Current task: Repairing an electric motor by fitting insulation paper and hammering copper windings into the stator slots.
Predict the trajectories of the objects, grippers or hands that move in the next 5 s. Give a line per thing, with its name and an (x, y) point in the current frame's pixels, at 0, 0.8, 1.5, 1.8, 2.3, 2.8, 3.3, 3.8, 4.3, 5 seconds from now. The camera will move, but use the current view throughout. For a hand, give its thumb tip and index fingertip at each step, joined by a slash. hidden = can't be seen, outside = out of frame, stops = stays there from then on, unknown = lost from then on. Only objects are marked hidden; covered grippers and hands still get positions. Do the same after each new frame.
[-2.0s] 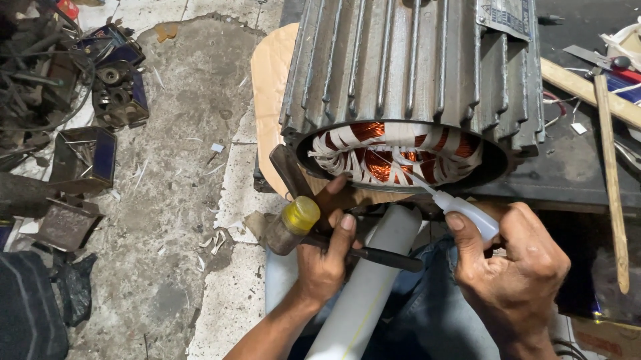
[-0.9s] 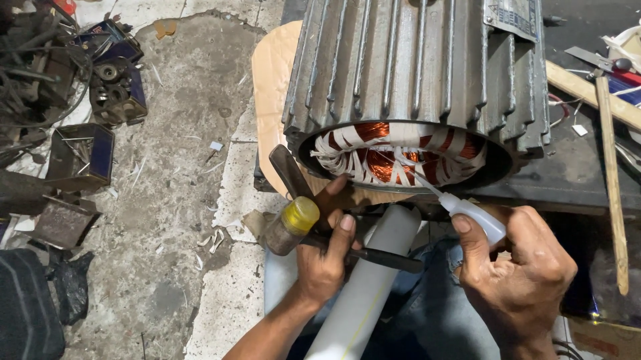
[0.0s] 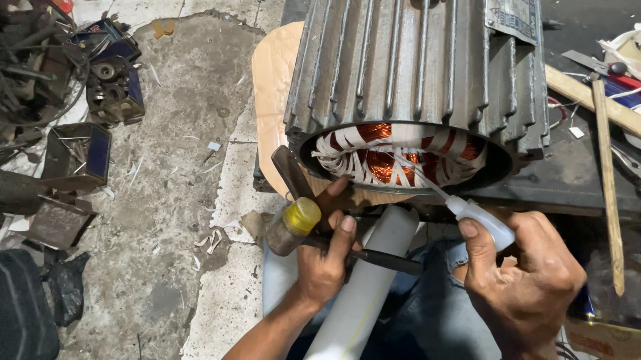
small white glue bottle: (482, 220) (480, 220) (484, 223) (483, 222) (493, 226) (489, 224) (493, 226) stops
right hand: (475, 224)/(495, 240) (469, 221)/(493, 247) (477, 227)/(499, 244) (475, 225)/(498, 245) (486, 232)/(501, 230) (484, 227)/(505, 236) (486, 231)/(508, 230) (486, 232)/(508, 232) (485, 230)/(516, 231) (487, 231)/(517, 231)

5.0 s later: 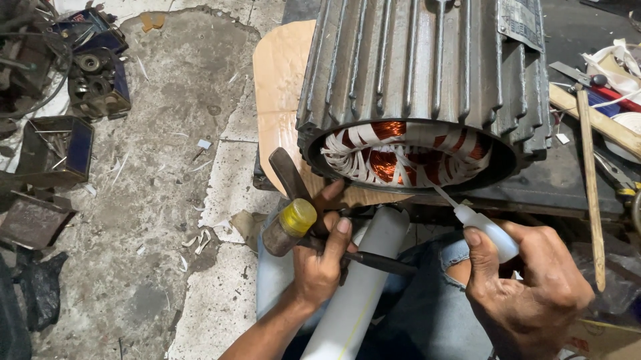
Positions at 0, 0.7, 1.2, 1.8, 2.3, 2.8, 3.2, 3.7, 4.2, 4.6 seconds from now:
small white glue bottle: (487, 230) (490, 232) (488, 233) (486, 235) (441, 247) (424, 254) (426, 254) (498, 273) outside outside
yellow-faced mallet with black handle: (306, 239) (304, 239) (304, 238) (306, 241) (300, 246) (297, 247) (296, 247) (291, 243) (261, 223) (279, 249)
flat dark metal bar: (295, 186) (294, 186) (294, 185) (292, 188) (284, 196) (281, 196) (279, 195) (273, 194) (250, 173) (315, 210)
left hand: (344, 224)/(336, 185) (344, 223)/(337, 183) (344, 223)/(337, 184) (344, 224)/(336, 183) (335, 232)/(339, 240) (329, 231)/(324, 193) (326, 230)/(323, 192) (327, 228)/(335, 216) (295, 206)/(297, 166) (321, 270)/(320, 243)
right hand: (478, 231)/(506, 231) (477, 232)/(504, 231) (477, 234)/(504, 231) (481, 232)/(507, 235) (483, 239)/(505, 241) (489, 246)/(513, 244) (483, 245)/(509, 243) (514, 273)/(529, 265) (635, 252)/(628, 227) outside

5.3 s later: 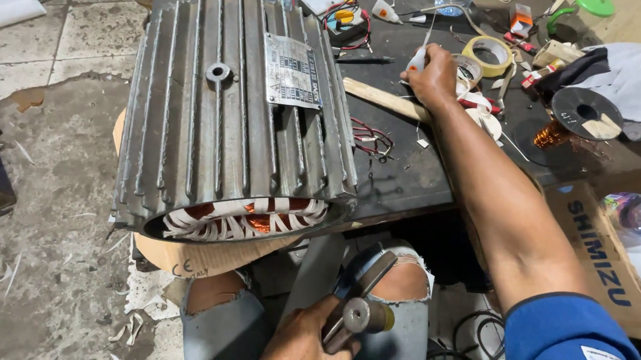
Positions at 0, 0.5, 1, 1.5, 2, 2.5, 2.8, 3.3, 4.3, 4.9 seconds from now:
small white glue bottle: (418, 60) (379, 101) stops
yellow-faced mallet with black handle: (353, 325) (304, 266) (357, 260) (417, 191) (361, 255) stops
flat dark metal bar: (361, 288) (359, 216) (376, 154) (357, 220) stops
finned electric motor stator: (232, 120) (232, 120) (232, 120) (232, 120) (232, 120) (243, 144) (258, 144) (279, 145) (291, 149) (272, 146)
left hand: (352, 350)/(345, 322) (405, 260)/(393, 251) (404, 161)/(400, 169) (401, 307)/(411, 283) (169, 266)/(83, 202) (221, 209)/(129, 186) (234, 207)/(156, 181) (277, 199)/(260, 158) (309, 213)/(305, 154) (271, 219)/(276, 176)
right hand: (404, 77)/(418, 57) (461, 118)/(473, 97) (405, 237)/(402, 194) (450, 204)/(454, 157) (390, 180)/(385, 184) (292, 169)/(302, 82) (328, 153)/(324, 103) (360, 173)/(348, 152) (379, 180)/(367, 145) (443, 191)/(445, 167)

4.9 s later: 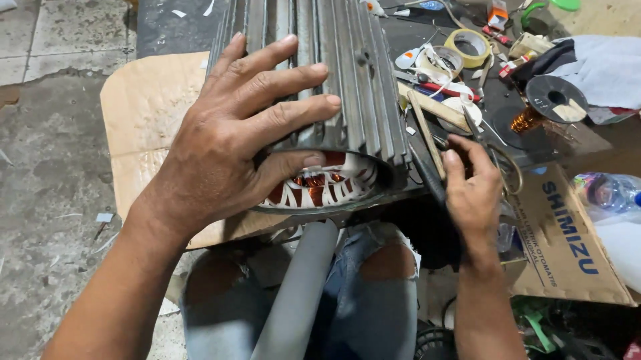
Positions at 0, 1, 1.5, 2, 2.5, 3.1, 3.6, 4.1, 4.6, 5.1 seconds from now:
yellow-faced mallet with black handle: (429, 178) (453, 171) (442, 98) (444, 111) (418, 101) (510, 184) (348, 339) (265, 330) (282, 304) (293, 302)
finned electric motor stator: (306, 105) (320, 102) (307, 110) (311, 112) (303, 114) (292, 128) (287, 144) (283, 145) (285, 139) (291, 140)
wide flat wooden slat: (441, 110) (441, 110) (441, 110) (434, 110) (461, 112) (497, 114) (279, 312) (245, 295) (255, 276) (263, 273)
left hand: (320, 161)/(334, 113) (315, 161)/(328, 108) (318, 162)/(330, 109) (323, 164)/(333, 113) (309, 158)/(333, 111) (303, 148)/(342, 114) (310, 157)/(348, 115) (308, 150)/(342, 116) (299, 159)/(305, 113) (286, 161)/(297, 139)
right hand: (451, 157)/(451, 137) (409, 141)/(417, 142) (440, 106)/(452, 101) (445, 128)/(447, 116) (441, 110)/(440, 103) (526, 136)/(527, 87) (363, 339)/(367, 344) (288, 283)/(282, 287) (287, 275)/(278, 280) (282, 285)/(280, 272)

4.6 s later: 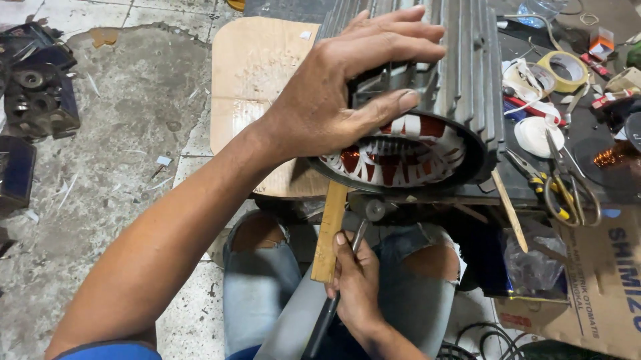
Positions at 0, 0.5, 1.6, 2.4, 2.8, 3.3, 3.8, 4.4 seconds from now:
yellow-faced mallet with black handle: (355, 248) (359, 251) (356, 239) (369, 241) (366, 235) (377, 232) (408, 244) (583, 267)
finned electric motor stator: (406, 90) (408, 92) (406, 98) (409, 106) (420, 99) (442, 85) (407, 75) (423, 76)
wide flat wooden slat: (332, 220) (334, 220) (337, 199) (344, 205) (346, 203) (361, 198) (356, 199) (356, 199)
left hand: (417, 108)/(441, 62) (403, 109)/(426, 86) (434, 100)/(451, 93) (452, 105)/(470, 98) (467, 105)/(475, 101) (435, 93)/(450, 82) (410, 94)/(430, 70) (419, 122)/(420, 56)
right hand: (340, 238)/(330, 242) (336, 246)/(333, 235) (346, 214)/(355, 232) (360, 215)/(374, 233) (356, 210)/(367, 231) (362, 210)/(372, 228) (392, 225)/(398, 238) (564, 239)/(572, 250)

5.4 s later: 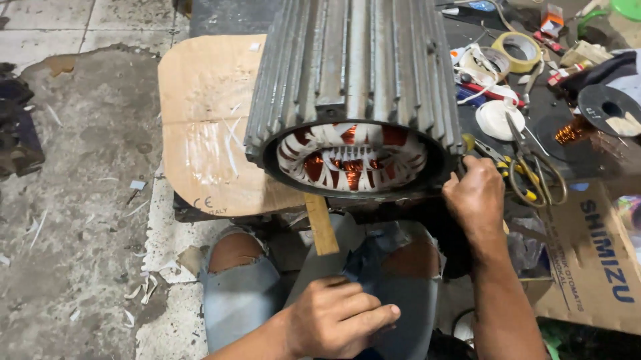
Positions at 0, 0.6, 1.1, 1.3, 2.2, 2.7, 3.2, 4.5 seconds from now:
yellow-faced mallet with black handle: (476, 185) (575, 218) (487, 330) (535, 323) (384, 197) (386, 193) (395, 190) (402, 185)
flat dark metal bar: hidden (532, 130) (350, 308) (314, 294) (340, 234) (337, 219) (341, 218) (337, 224)
left hand: (380, 316)/(392, 309) (378, 286)/(385, 276) (406, 315)/(427, 311) (341, 311)/(366, 301) (344, 215)/(364, 224) (336, 204)/(354, 219) (343, 203)/(369, 217) (355, 197)/(376, 217)
right hand: (455, 175)/(464, 165) (559, 191)/(580, 193) (539, 334)/(475, 303) (475, 322)/(492, 329) (409, 268)/(406, 236) (391, 225)/(384, 175) (398, 221)/(390, 169) (421, 229)/(402, 169)

